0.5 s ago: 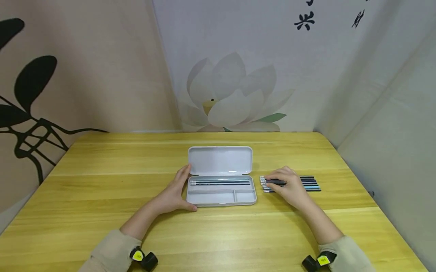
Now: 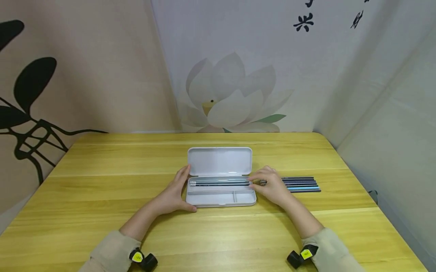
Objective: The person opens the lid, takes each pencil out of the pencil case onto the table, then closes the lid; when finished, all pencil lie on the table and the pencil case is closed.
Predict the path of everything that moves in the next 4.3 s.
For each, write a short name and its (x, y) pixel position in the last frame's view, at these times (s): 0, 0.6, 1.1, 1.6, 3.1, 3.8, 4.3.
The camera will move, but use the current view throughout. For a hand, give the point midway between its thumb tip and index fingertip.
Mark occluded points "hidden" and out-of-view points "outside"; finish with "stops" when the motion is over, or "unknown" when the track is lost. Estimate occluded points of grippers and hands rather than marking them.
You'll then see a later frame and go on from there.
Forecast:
dark navy pencil: (220, 185) (220, 185) (220, 186) (220, 188) (268, 190) (286, 195) (289, 195)
right hand: (244, 183) (239, 185) (236, 187) (239, 185) (283, 190) (304, 194) (308, 194)

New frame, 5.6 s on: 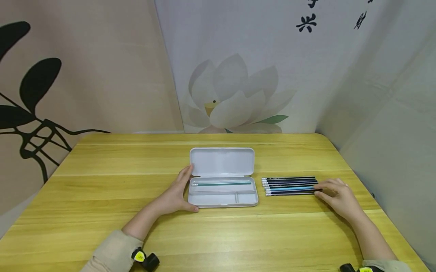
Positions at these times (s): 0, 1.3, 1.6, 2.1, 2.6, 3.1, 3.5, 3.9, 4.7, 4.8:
teal pencil: (222, 184) (222, 184) (222, 184) (222, 184) (222, 183) (222, 189) (223, 186) (234, 185) (270, 190) (274, 191)
right hand: (309, 191) (257, 183) (246, 182) (239, 184) (237, 186) (238, 186) (240, 183) (251, 183) (284, 189) (288, 190)

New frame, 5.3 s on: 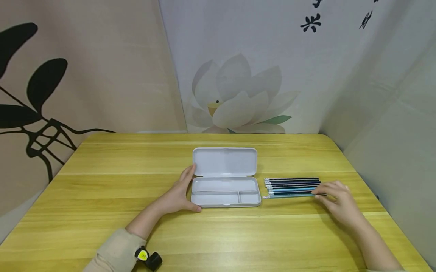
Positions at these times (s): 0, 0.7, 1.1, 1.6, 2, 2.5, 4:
right hand: (309, 196) (314, 196) (313, 196) (313, 195) (303, 191) (267, 184) (244, 190)

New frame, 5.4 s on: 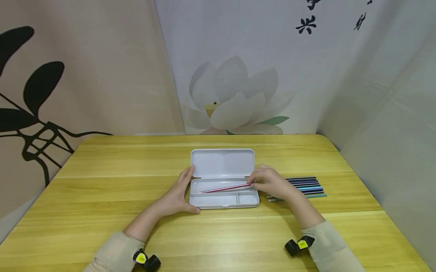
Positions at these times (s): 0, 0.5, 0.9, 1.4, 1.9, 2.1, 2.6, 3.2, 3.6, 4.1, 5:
red pencil: (228, 188) (236, 184) (247, 183) (269, 189) (284, 197) (290, 198) (293, 202) (295, 200) stops
right hand: (245, 185) (256, 181) (269, 181) (288, 189) (303, 196) (307, 198) (312, 200) (314, 200) (313, 198) (292, 184) (255, 161)

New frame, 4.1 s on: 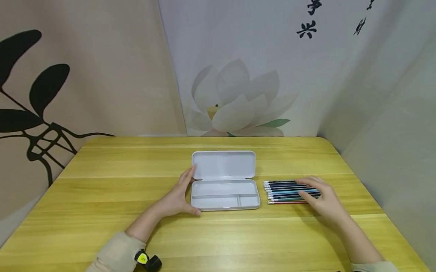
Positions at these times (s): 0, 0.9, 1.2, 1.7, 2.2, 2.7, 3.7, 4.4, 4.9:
white pencil case: (224, 184) (224, 184) (224, 184) (226, 184) (226, 182) (226, 185) (227, 193) stops
left hand: (195, 187) (190, 170) (191, 168) (195, 169) (195, 169) (198, 170) (201, 176) (202, 182) (202, 189)
right hand: (293, 186) (256, 162) (252, 161) (251, 163) (252, 161) (253, 165) (252, 174) (249, 177) (249, 184)

